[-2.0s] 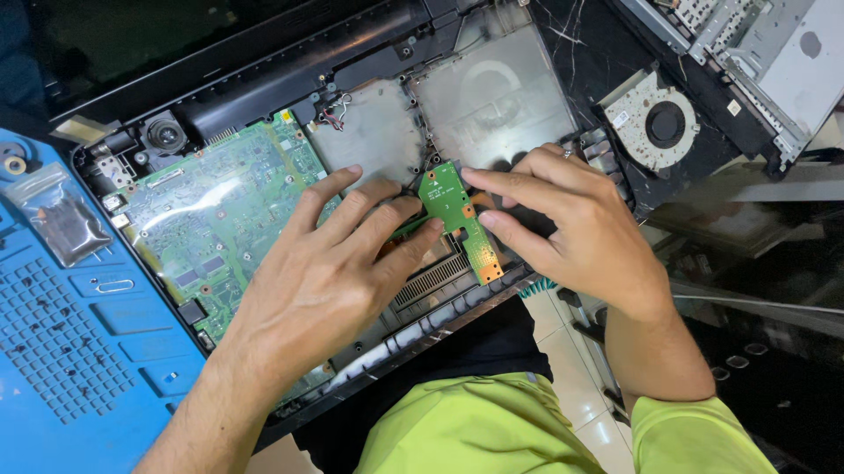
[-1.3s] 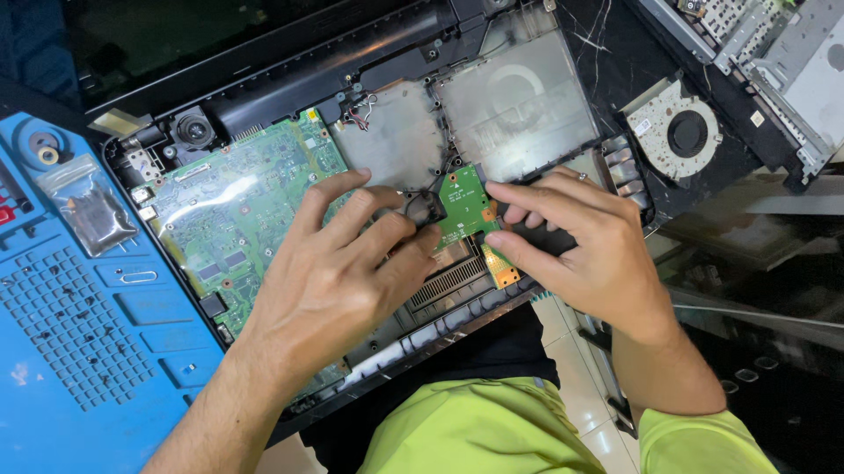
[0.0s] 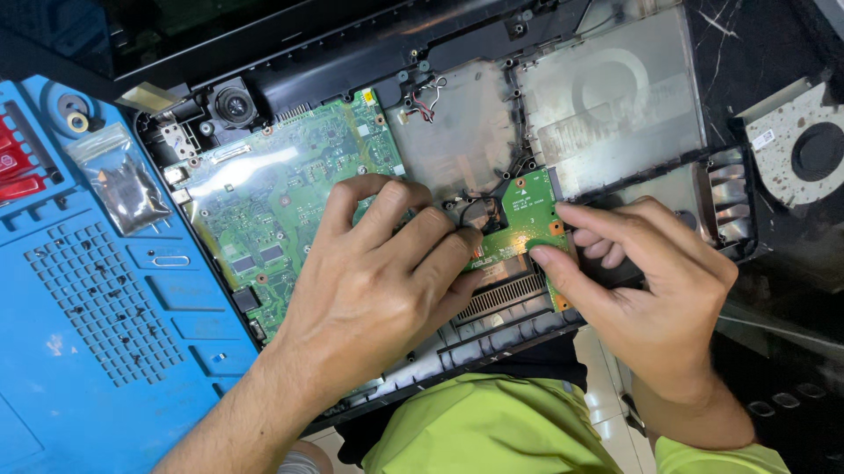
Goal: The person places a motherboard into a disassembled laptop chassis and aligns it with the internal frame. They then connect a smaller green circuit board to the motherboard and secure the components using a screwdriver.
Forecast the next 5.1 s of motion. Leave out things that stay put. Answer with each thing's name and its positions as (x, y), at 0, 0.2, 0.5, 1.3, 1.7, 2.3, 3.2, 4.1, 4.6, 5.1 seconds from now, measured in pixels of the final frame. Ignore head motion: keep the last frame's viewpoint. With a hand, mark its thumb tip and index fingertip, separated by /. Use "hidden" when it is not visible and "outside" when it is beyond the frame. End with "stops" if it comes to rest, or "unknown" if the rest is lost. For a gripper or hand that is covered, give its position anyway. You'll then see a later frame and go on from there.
small green L-shaped circuit board: (534, 229) (533, 228) (533, 228) (535, 220) (536, 225) (535, 227) (506, 250) (508, 234) (512, 233) (504, 234)
left hand: (491, 258)/(459, 244) (489, 257)/(461, 242) (483, 257)/(462, 242) (494, 262)/(474, 232) (494, 257)/(468, 242) (491, 263)/(472, 243) (426, 308)/(433, 245) (418, 312)/(420, 232) (419, 314)/(419, 233) (420, 315)/(427, 228)
right hand: (540, 232)/(561, 206) (544, 230)/(558, 203) (540, 229)/(559, 203) (544, 231)/(557, 206) (595, 244)/(581, 231) (603, 306)/(577, 293) (454, 265)/(462, 249) (450, 262)/(449, 250) (449, 256)/(454, 251) (446, 264)/(441, 251)

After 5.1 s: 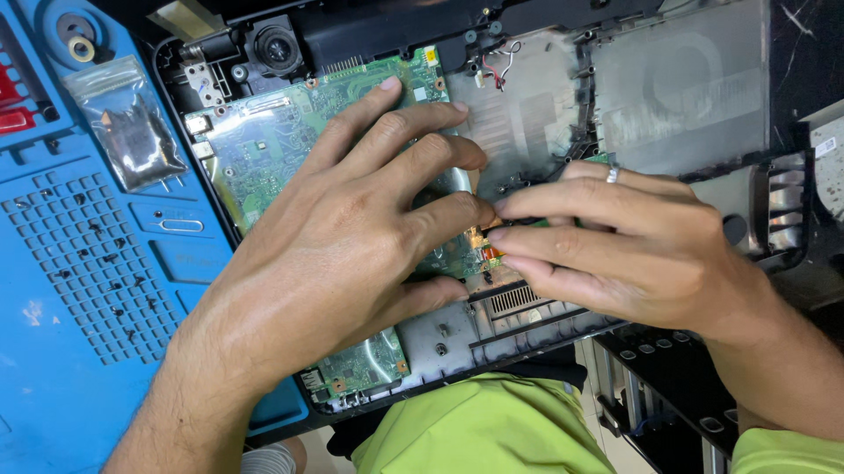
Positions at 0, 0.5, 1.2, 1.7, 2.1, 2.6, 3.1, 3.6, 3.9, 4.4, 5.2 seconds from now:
small green L-shaped circuit board: (570, 221) (586, 202) (578, 203) (580, 206) (580, 197) (584, 196) (585, 197) (584, 200) (585, 198) (588, 195) (589, 189)
left hand: (458, 304)/(482, 208) (464, 305)/(482, 208) (465, 303)/(480, 209) (462, 304)/(477, 213) (467, 301)/(486, 211) (463, 303)/(487, 207) (470, 300)/(489, 211) (470, 299)/(489, 210) (472, 295)/(495, 206) (469, 301)/(491, 206) (469, 283)/(483, 197)
right hand: (498, 250)/(496, 235) (516, 261)/(503, 244) (516, 274)/(501, 239) (511, 247)/(521, 243) (512, 254)/(516, 235) (510, 268)/(522, 238) (509, 274)/(525, 244) (507, 279)/(527, 240) (505, 281)/(520, 236) (507, 282)/(524, 239) (507, 291)/(522, 242)

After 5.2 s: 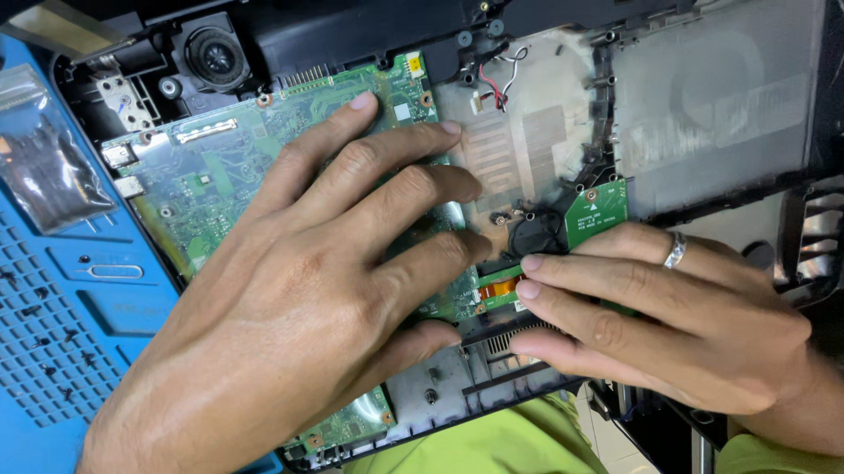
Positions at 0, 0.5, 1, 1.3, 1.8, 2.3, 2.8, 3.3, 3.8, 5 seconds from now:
left hand: (458, 334)/(474, 242) (455, 336)/(477, 243) (466, 330)/(483, 241) (479, 323)/(474, 262) (466, 337)/(473, 258) (466, 332)/(468, 265) (490, 328)/(491, 279) (497, 311)/(498, 271) (494, 307)/(501, 281) (501, 346)/(461, 347)
right hand: (502, 339)/(520, 286) (508, 357)/(507, 289) (501, 353)/(506, 291) (499, 350)/(505, 288) (503, 349)/(509, 287) (507, 350)/(512, 286) (506, 351)/(516, 285) (512, 349)/(522, 286) (507, 347)/(525, 288) (505, 356)/(517, 292)

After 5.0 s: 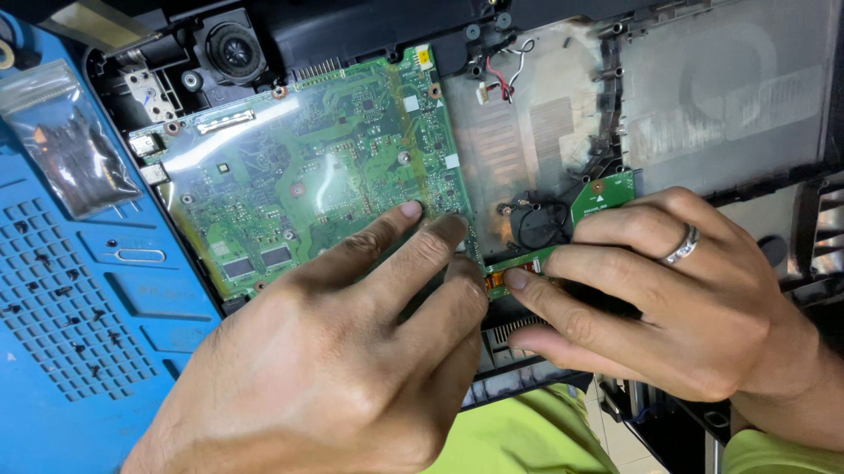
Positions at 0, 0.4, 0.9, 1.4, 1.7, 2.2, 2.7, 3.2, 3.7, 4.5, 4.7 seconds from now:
small green L-shaped circuit board: (603, 207) (604, 207) (602, 208) (604, 208) (603, 207) (600, 205) (586, 229) (583, 221) (592, 219) (605, 244) (615, 250)
left hand: (501, 319)/(462, 323) (483, 327)/(480, 305) (489, 340)/(494, 299) (488, 322)/(469, 325) (491, 327)/(467, 318) (486, 300)/(447, 307) (454, 296)/(417, 301) (467, 308)/(482, 263) (530, 256)/(525, 224) (525, 260)/(508, 258) (562, 375)/(582, 298)
right hand: (509, 338)/(521, 274) (508, 338)/(521, 272) (510, 336)/(525, 273) (509, 334)/(530, 276) (507, 336)/(532, 277) (507, 327)/(533, 275) (513, 329)/(532, 285) (518, 321)/(525, 286) (520, 331)/(529, 294) (778, 191)/(781, 165) (797, 181)/(786, 154)

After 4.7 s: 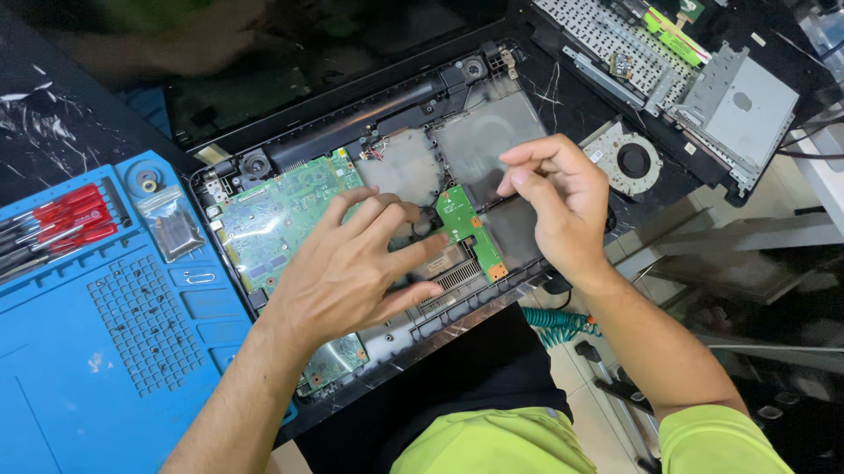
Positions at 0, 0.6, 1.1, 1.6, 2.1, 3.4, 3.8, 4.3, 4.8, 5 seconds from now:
black and grey precision screwdriver: outside outside outside outside outside outside outside outside (319, 139) (415, 101)
left hand: (443, 287)/(440, 242) (449, 284)/(443, 242) (421, 250)/(405, 212) (391, 218)/(353, 158) (403, 220)/(393, 200) (238, 150)/(214, 122) outside outside (235, 251)/(214, 232) (341, 174)/(329, 155)
right hand: (516, 169)/(506, 160) (529, 200)/(505, 195) (517, 240)/(525, 228) (571, 207)/(569, 197) (438, 80)/(427, 70) (365, 121)/(357, 121) (383, 96)/(371, 97) (391, 90)/(381, 91) (379, 154)/(366, 105) (374, 165)/(348, 119)

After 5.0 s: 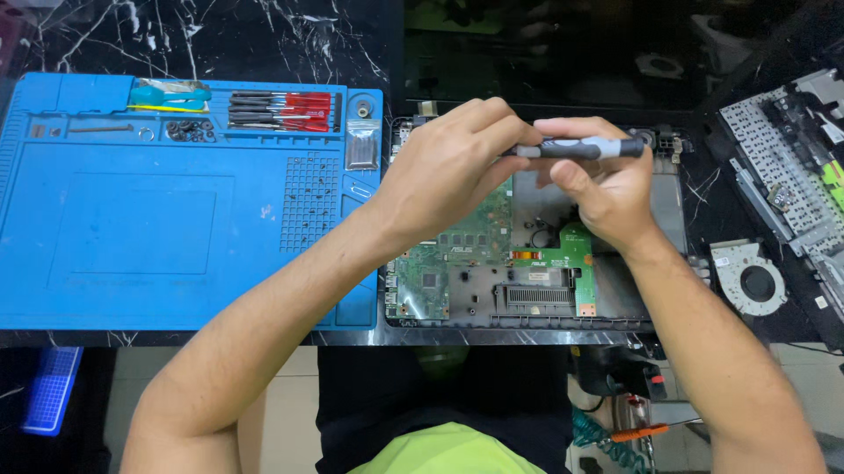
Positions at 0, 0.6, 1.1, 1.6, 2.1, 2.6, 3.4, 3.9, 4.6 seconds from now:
black and grey precision screwdriver: (570, 149) (610, 121) (569, 120) (600, 103) (586, 111) (590, 105) (569, 127) (555, 143) (558, 110)
tiny black screw: hidden hidden hidden hidden (302, 244) (306, 242) (449, 160) (439, 169) (454, 152)
left hand: (524, 163)/(528, 145) (405, 214)/(385, 159) (408, 255)/(391, 191) (383, 192)/(374, 168) (299, 245)/(290, 241) (298, 239)/(292, 241) (456, 174)/(437, 147) (443, 182)/(436, 146) (450, 155)/(446, 136)
right hand: (555, 167)/(544, 129) (659, 85)/(616, 111) (609, 93)/(588, 100) (620, 90)/(604, 124) (608, 105)/(591, 134) (627, 88)/(601, 111) (554, 128)/(556, 117) (531, 148)/(535, 140) (521, 132)/(583, 69)

